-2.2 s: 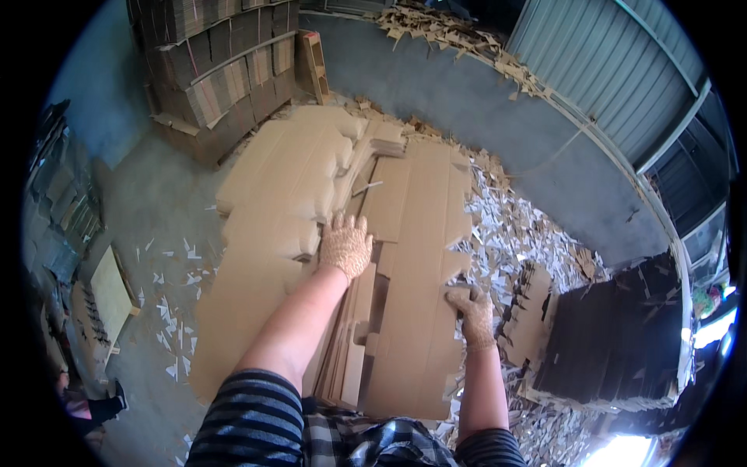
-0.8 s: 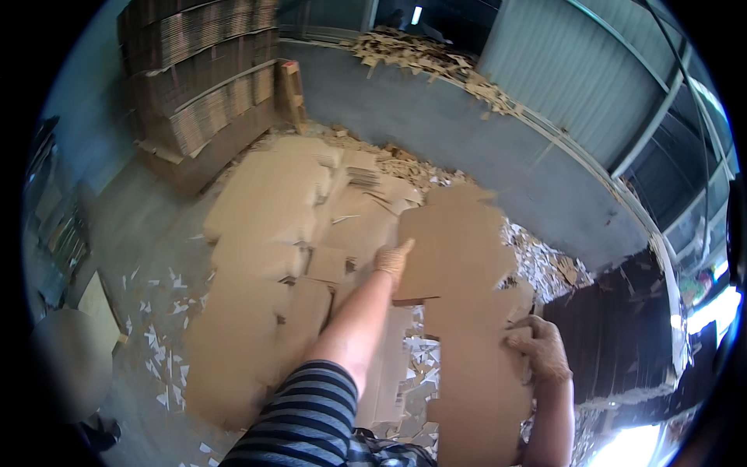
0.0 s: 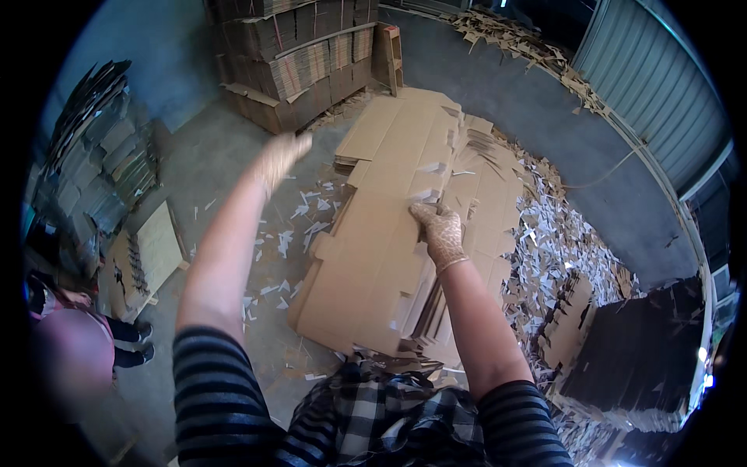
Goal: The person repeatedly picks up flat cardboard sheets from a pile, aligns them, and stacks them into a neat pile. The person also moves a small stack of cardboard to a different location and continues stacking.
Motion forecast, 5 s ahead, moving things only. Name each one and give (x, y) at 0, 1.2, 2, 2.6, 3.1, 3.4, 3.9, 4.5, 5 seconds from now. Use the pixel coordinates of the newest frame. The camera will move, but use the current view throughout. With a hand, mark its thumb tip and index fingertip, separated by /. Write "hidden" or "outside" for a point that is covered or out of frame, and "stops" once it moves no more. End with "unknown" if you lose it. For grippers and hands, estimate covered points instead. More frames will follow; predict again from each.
bundle of die-cut cardboard sheets: (381, 212) (371, 185) stops
stack of die-cut cardboard sheets: (488, 233) (488, 233) (473, 251) (492, 233) (489, 237) (491, 230) (486, 237) (490, 235) (495, 229)
left hand: (310, 138)/(297, 138) (430, 197)/(426, 173) (452, 211)/(448, 188) stops
right hand: (411, 206)/(416, 204) (505, 258)/(515, 255) (489, 233)/(490, 231) (497, 224)/(497, 223) (500, 230)/(499, 234) (491, 229)/(500, 230) (493, 234)/(500, 240) (497, 237)/(503, 238) (493, 215)/(501, 218)

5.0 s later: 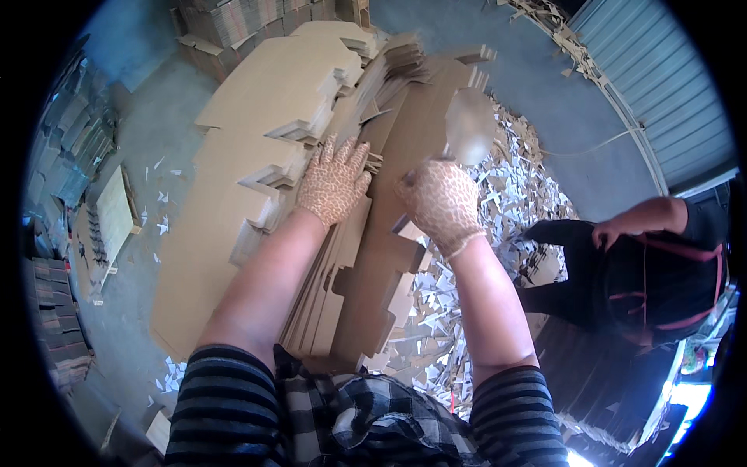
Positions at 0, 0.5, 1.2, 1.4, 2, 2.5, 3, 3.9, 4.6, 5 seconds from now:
stack of die-cut cardboard sheets: (397, 216) (403, 217) (415, 220) (417, 214) (411, 228) (466, 225) (474, 288) (531, 365) (242, 136) (214, 191)
left hand: (361, 179)/(359, 146) (363, 176)/(361, 146) (368, 174)/(366, 143) (373, 173)/(371, 143) (370, 174)/(368, 144) (366, 174)/(363, 144) (378, 177)/(373, 138) (509, 278)/(508, 260) unknown
right hand: (405, 192)/(422, 195) (433, 219)/(433, 221) (430, 222)/(434, 221) (434, 228)/(438, 218) (440, 234)/(438, 236) (493, 184)/(491, 186) (506, 304)/(506, 302) (553, 407)/(553, 400) outside (251, 140)/(269, 140)

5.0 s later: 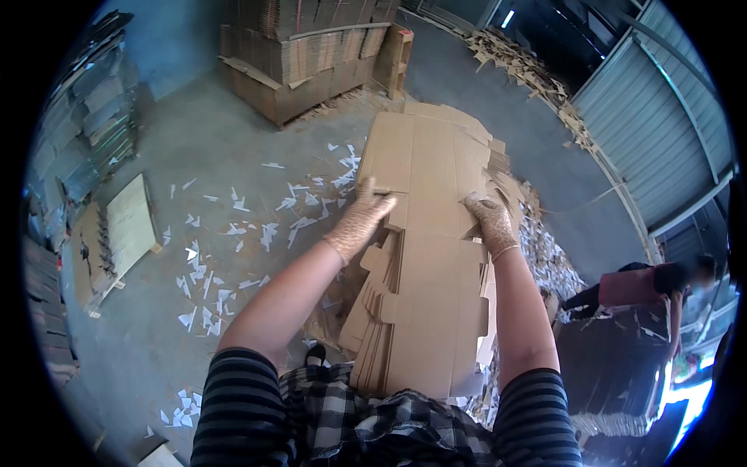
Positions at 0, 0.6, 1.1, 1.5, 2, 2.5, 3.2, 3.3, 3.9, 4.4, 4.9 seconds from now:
stack of die-cut cardboard sheets: (432, 228) (440, 232) (438, 235) (431, 220) (431, 234) (427, 215) (432, 176) (435, 176) (452, 225) (437, 247) (425, 180)
left hand: (400, 198)/(379, 176) (389, 203)/(374, 192) (408, 240)/(399, 227) (353, 174)/(356, 189) (403, 146)/(404, 148) (377, 110)/(382, 124) (416, 109)/(421, 121) (416, 108)/(422, 121) (425, 99)/(424, 111) (421, 108)/(422, 116) (416, 97)/(419, 110)
right hand: (467, 199)/(466, 200) (498, 214)/(496, 207) (477, 287)/(463, 277) (486, 313)/(476, 296) (429, 387)/(425, 361) (412, 366)/(423, 354) (415, 373)/(427, 361) (413, 370)/(428, 363) (421, 353)/(428, 349) (411, 354)/(428, 351) (382, 367)/(410, 368)

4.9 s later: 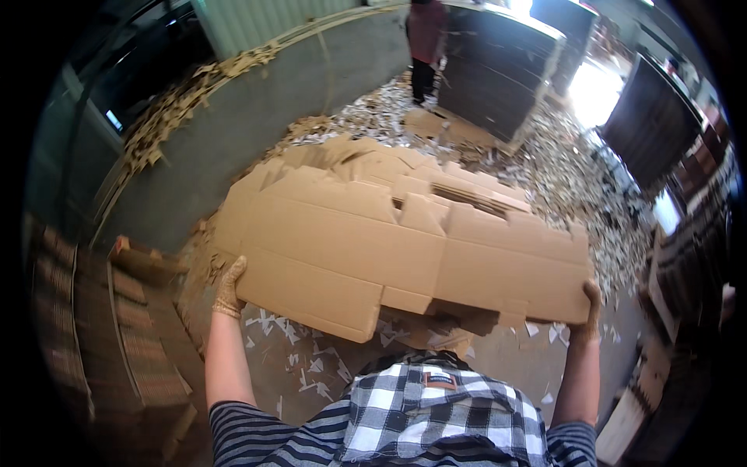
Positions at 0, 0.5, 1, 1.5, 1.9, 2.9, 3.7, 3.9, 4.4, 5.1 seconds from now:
stack of die-cut cardboard sheets: (397, 257) (440, 254) (558, 296) (628, 368) (640, 378) (679, 356) (684, 356) (680, 359) (669, 364) (658, 359)
left hand: (239, 258)/(251, 253) (235, 235)/(255, 227) (356, 190)/(373, 183) (628, 250)/(623, 253) (665, 298)/(657, 301) (699, 296)/(692, 299) (693, 307)/(685, 311) (688, 310)/(681, 314) (670, 335)/(662, 338) (654, 343)/(647, 346)
right hand: (589, 284)/(571, 262) (621, 322)/(614, 295) (642, 396)/(640, 373) (626, 461)/(627, 450) outside/(622, 466) (671, 421)/(668, 422) (687, 409)/(684, 409) (683, 405)/(681, 407) (683, 389)/(679, 390) (677, 371)/(674, 370)

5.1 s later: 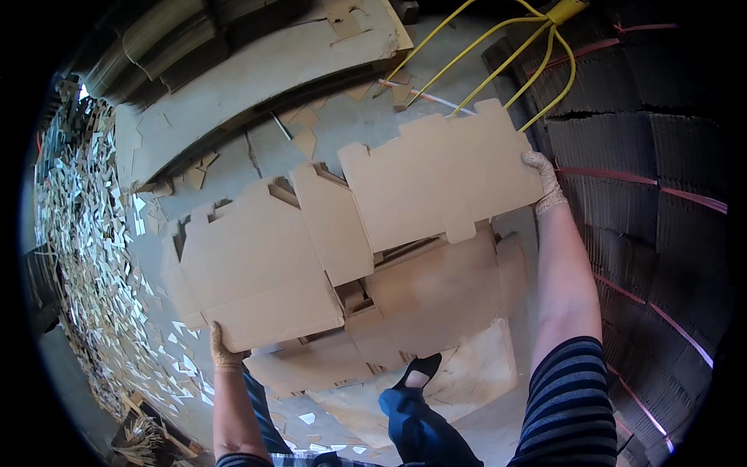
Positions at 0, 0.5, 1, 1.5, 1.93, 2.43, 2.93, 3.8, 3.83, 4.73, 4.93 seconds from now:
stack of die-cut cardboard sheets: (344, 228) (348, 235) (341, 243) (317, 261) (317, 263) (324, 262) (342, 241) stops
left hand: (210, 324)/(226, 312) (231, 335)/(233, 321) (255, 342)/(254, 325) (249, 339)/(257, 325) (256, 327)/(266, 318) (250, 327)/(269, 323) (242, 329)/(207, 283) (288, 402)/(278, 361) (292, 409)/(282, 369) (271, 433)/(255, 399) (249, 434)/(245, 407)
right hand: (526, 153)/(506, 142) (515, 157)/(502, 154) (520, 152)/(525, 152) (213, 208)/(235, 177) (219, 228)/(253, 218) (230, 210)/(255, 198) (367, 319)/(389, 298) (424, 373)/(428, 365) (428, 365)/(430, 358) (420, 406)/(436, 394) outside

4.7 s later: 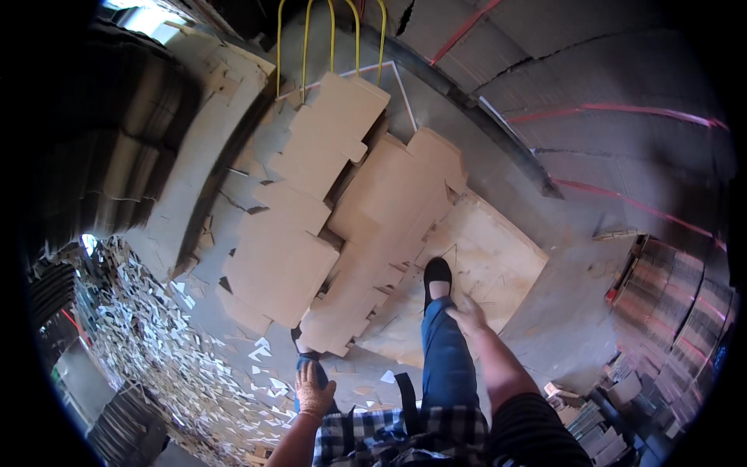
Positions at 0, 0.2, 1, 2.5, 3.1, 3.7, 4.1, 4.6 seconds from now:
left hand: (334, 385)/(312, 362) (307, 384)/(298, 364) outside outside outside stops
right hand: (449, 312)/(463, 297) (489, 406)/(502, 401) (357, 463)/(355, 454) outside outside outside outside outside

